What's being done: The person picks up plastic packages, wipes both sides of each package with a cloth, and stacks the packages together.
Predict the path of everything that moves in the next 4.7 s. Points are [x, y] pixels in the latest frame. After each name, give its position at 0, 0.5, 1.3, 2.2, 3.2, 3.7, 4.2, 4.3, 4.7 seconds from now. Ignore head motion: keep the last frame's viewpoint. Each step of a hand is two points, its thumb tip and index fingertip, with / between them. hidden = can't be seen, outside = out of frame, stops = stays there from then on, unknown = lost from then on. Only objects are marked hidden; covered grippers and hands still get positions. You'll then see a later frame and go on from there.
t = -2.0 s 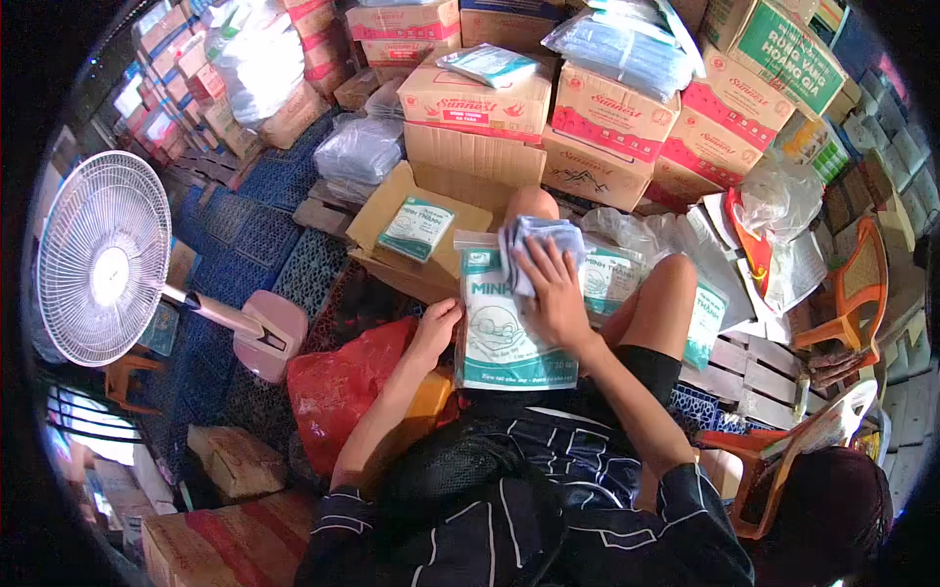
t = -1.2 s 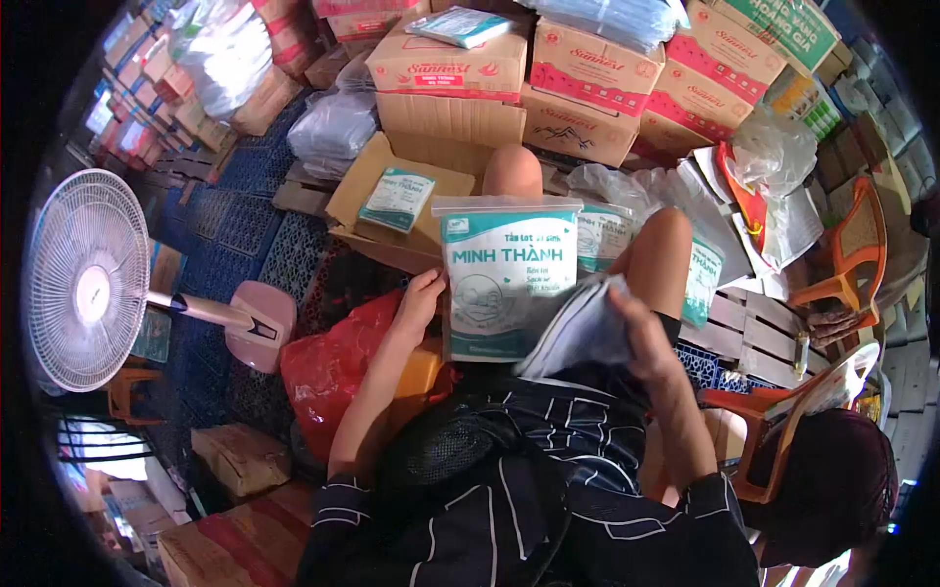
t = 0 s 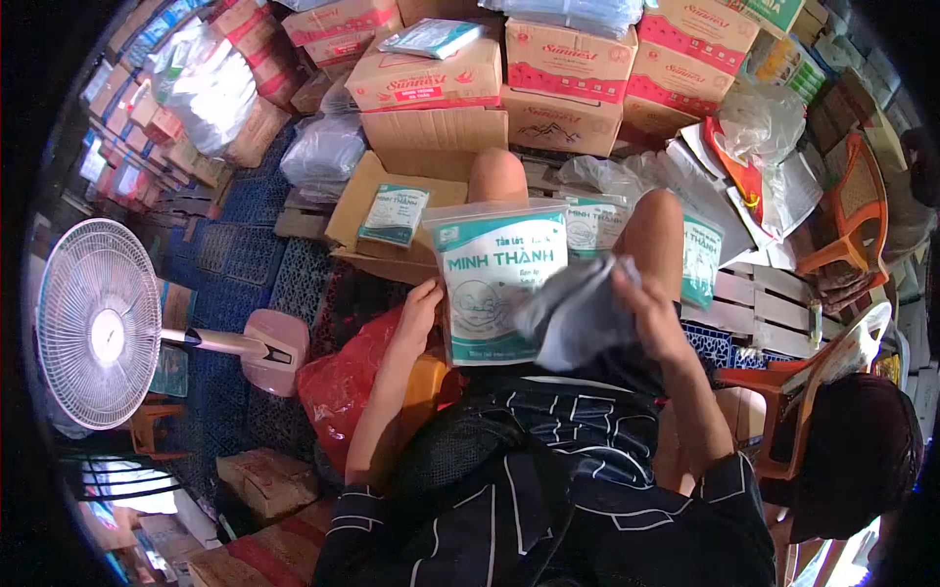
teal and white plastic package: [502, 285] [501, 287] [503, 285] [505, 284] [501, 288] [562, 276] [493, 286] [506, 283] [507, 271]
blue-grey cloth: [576, 311] [539, 228] [549, 196] [536, 213] [579, 340] [611, 402] [557, 374] [559, 374] [549, 366]
left hand: [441, 287]/[454, 281] [442, 286]/[456, 281] [442, 284]/[455, 279] [442, 282]/[456, 282] [465, 297]/[462, 280] [507, 295]/[514, 281] [424, 267]/[465, 246] [408, 261]/[470, 238] [484, 281]/[461, 250]
right hand: [616, 276]/[598, 290] [549, 281]/[531, 241] [550, 230]/[542, 207] [561, 221]/[541, 226] [601, 277]/[584, 293] [573, 308]/[556, 297] [525, 315]/[543, 264] [531, 309]/[555, 264] [540, 292]/[540, 277]

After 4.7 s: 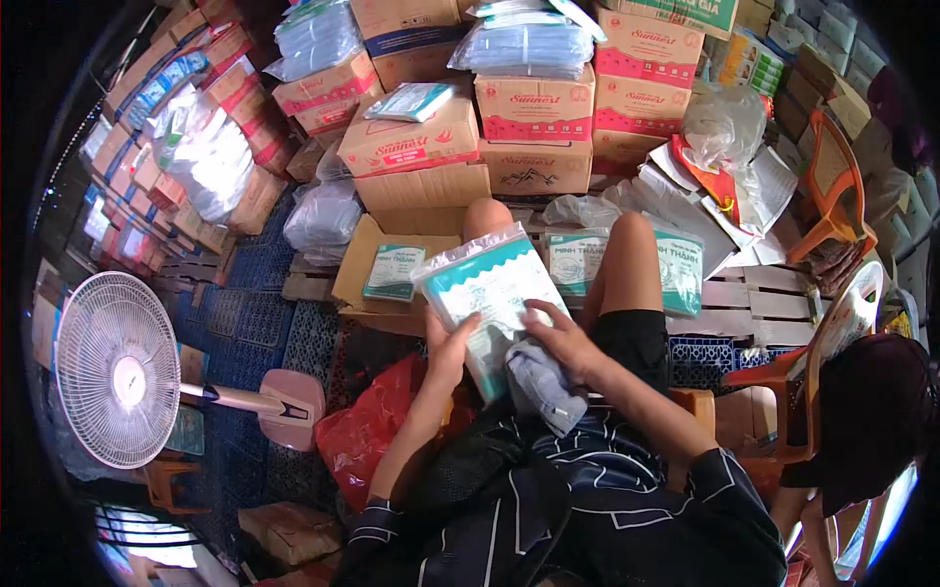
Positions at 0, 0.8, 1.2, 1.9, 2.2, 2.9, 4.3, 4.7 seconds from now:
blue-grey cloth: [543, 384] [644, 282] [670, 298] [641, 298] [585, 222] [444, 322] [476, 323] [506, 385]
left hand: [476, 316]/[454, 293] [443, 307]/[435, 297] [442, 307]/[437, 297] [426, 303]/[436, 293] stops
right hand: [525, 319]/[526, 307] [677, 237]/[681, 229] [679, 243]/[677, 232] [663, 270]/[653, 274] [594, 246]/[595, 230] [481, 364]/[443, 345] [510, 368]/[471, 342] [542, 408]/[518, 394]

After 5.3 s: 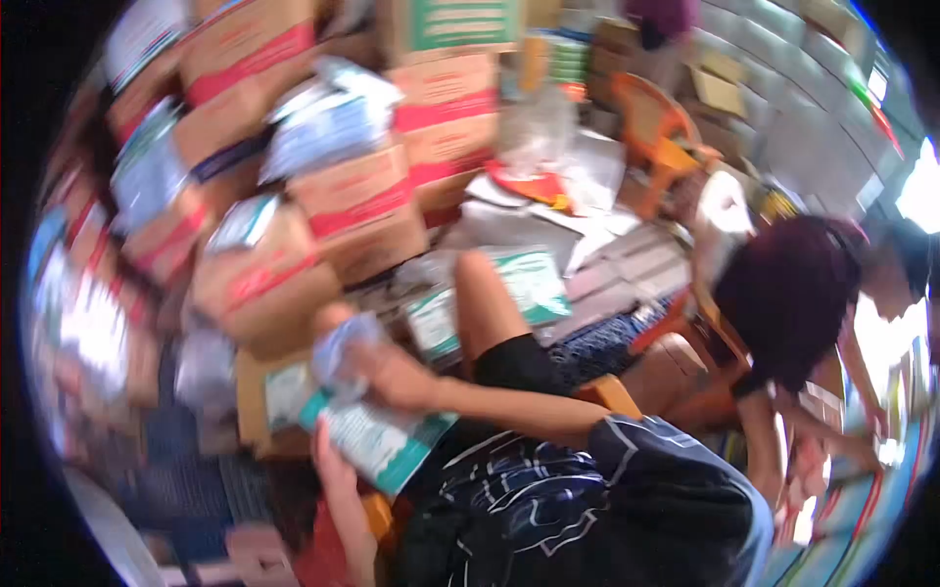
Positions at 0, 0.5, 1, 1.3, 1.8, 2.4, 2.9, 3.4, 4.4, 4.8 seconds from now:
teal and white plastic package: [376, 430] [370, 413] [378, 414] [377, 430] [349, 420] [361, 418] [352, 420] [354, 411] stops
blue-grey cloth: [345, 352] [407, 433] [428, 465] [358, 352] [409, 436] [347, 314] [423, 431] [466, 363] [406, 447] [385, 338]
left hand: [319, 421]/[330, 408] [313, 416]/[332, 406] [316, 421]/[324, 408] [324, 429]/[332, 414] [313, 418]/[324, 408] [317, 418]/[327, 408] [315, 417]/[326, 408] [305, 422]/[316, 409] stops
right hand: [371, 390]/[340, 362] [432, 468]/[405, 456] [435, 446]/[426, 437] [386, 396]/[355, 370] [453, 466]/[412, 455] [371, 346]/[353, 322] [465, 458]/[426, 445] [493, 348]/[480, 340] [423, 411]/[415, 428] [393, 372]/[378, 343]

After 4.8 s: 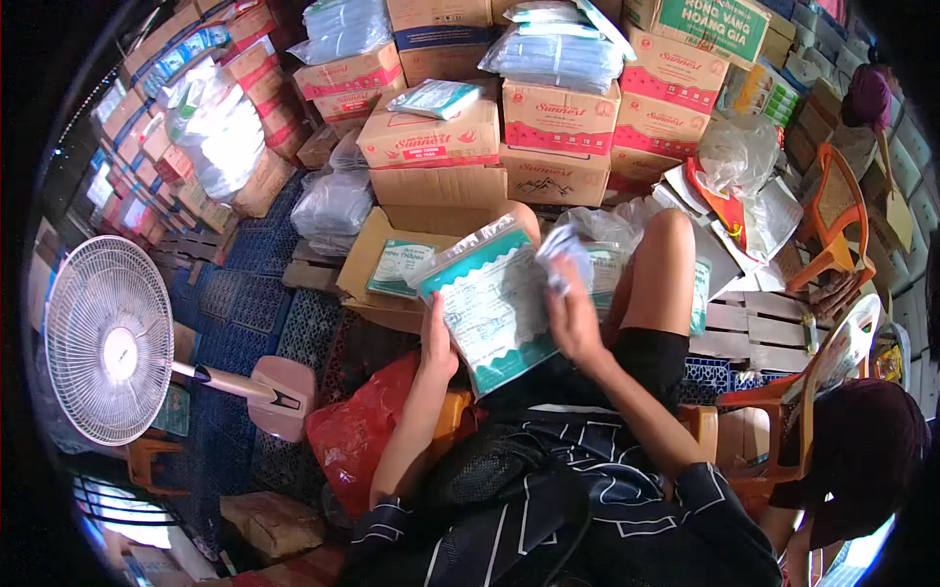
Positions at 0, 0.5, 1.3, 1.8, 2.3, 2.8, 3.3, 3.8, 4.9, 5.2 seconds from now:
teal and white plastic package: [493, 305] [502, 306] [501, 316] [496, 305] [603, 286] [597, 243] [591, 258] [589, 269] stops
blue-grey cloth: [566, 260] [461, 394] [500, 251] [535, 333] [607, 312] [666, 293] [696, 289] [709, 295] [722, 280] [716, 275]
left hand: [433, 293]/[453, 284] [420, 291]/[462, 280] [424, 291]/[458, 280] [465, 304]/[464, 291] [600, 308]/[592, 279] [565, 228]/[567, 228] [576, 252]/[568, 252] [542, 190]/[537, 182] [413, 285]/[416, 294] [409, 286]/[414, 295]
right hand: [555, 294]/[557, 261] [489, 407]/[473, 408] [489, 295]/[479, 263] [560, 291]/[542, 304] [598, 292]/[570, 281] [692, 252]/[652, 251] [739, 260]/[703, 243] [743, 271]/[715, 248] [752, 243]/[729, 237] [747, 243]/[724, 237]

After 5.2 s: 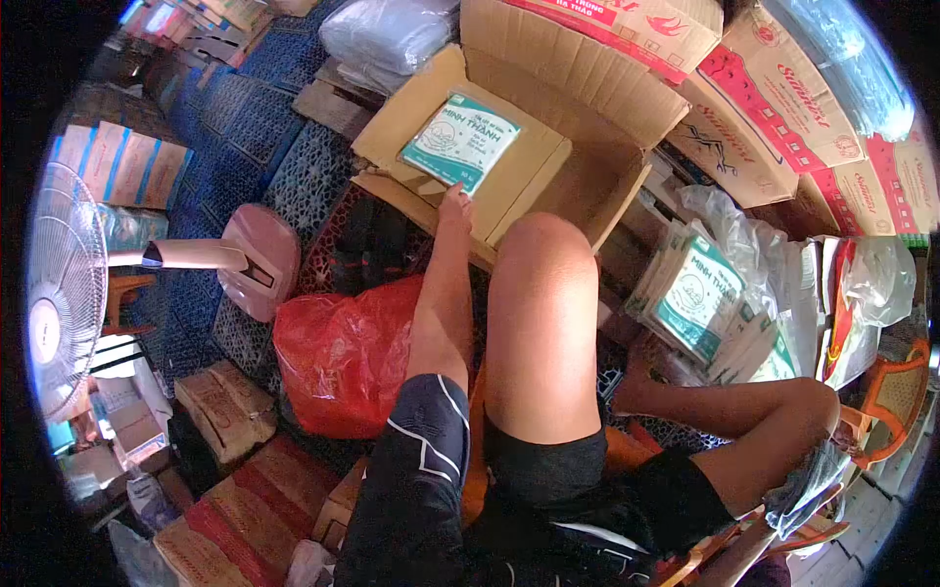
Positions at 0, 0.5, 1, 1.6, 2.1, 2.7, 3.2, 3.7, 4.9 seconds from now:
blue-grey cloth: [806, 486] [802, 489] [805, 489] [791, 474] [694, 529] [675, 519] [745, 546] [727, 552] [698, 492]
teal and white plastic package: [460, 144] [466, 140] [465, 136] [515, 161] [695, 523] [672, 424] [647, 430] [644, 437] [651, 433]
left hand: [461, 180]/[463, 190] [471, 176]/[477, 180] [482, 184]/[481, 180] [480, 113]/[486, 113] outside [581, 525]/[579, 487] [622, 451]/[622, 413] [629, 458]/[631, 420] [627, 447]/[640, 423]
right hand: [843, 501]/[841, 463] [843, 505]/[841, 465] [842, 507]/[840, 465] [824, 487]/[826, 440] [778, 484]/[701, 477] [707, 488]/[682, 450] [803, 540]/[815, 505] [784, 535]/[774, 515] [629, 520]/[703, 490]

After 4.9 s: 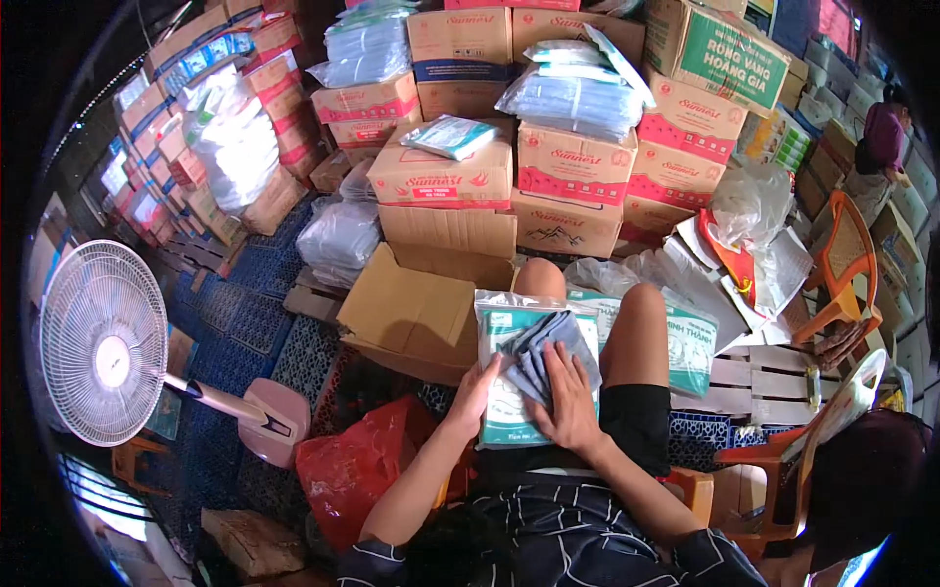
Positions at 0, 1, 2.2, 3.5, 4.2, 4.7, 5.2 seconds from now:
blue-grey cloth: [552, 357] [528, 390] [504, 399] [533, 406] [594, 312] [532, 363] [556, 435]
left hand: [497, 356]/[512, 356] [482, 364]/[503, 368] [478, 368]/[497, 369] [482, 357]/[506, 361] [459, 348]/[477, 350] stops
right hand: [531, 403]/[550, 350] [534, 441]/[510, 422] [526, 432]/[494, 404] [553, 438]/[514, 415] [619, 311]/[610, 300] [552, 409]/[519, 377] [586, 409]/[565, 410]

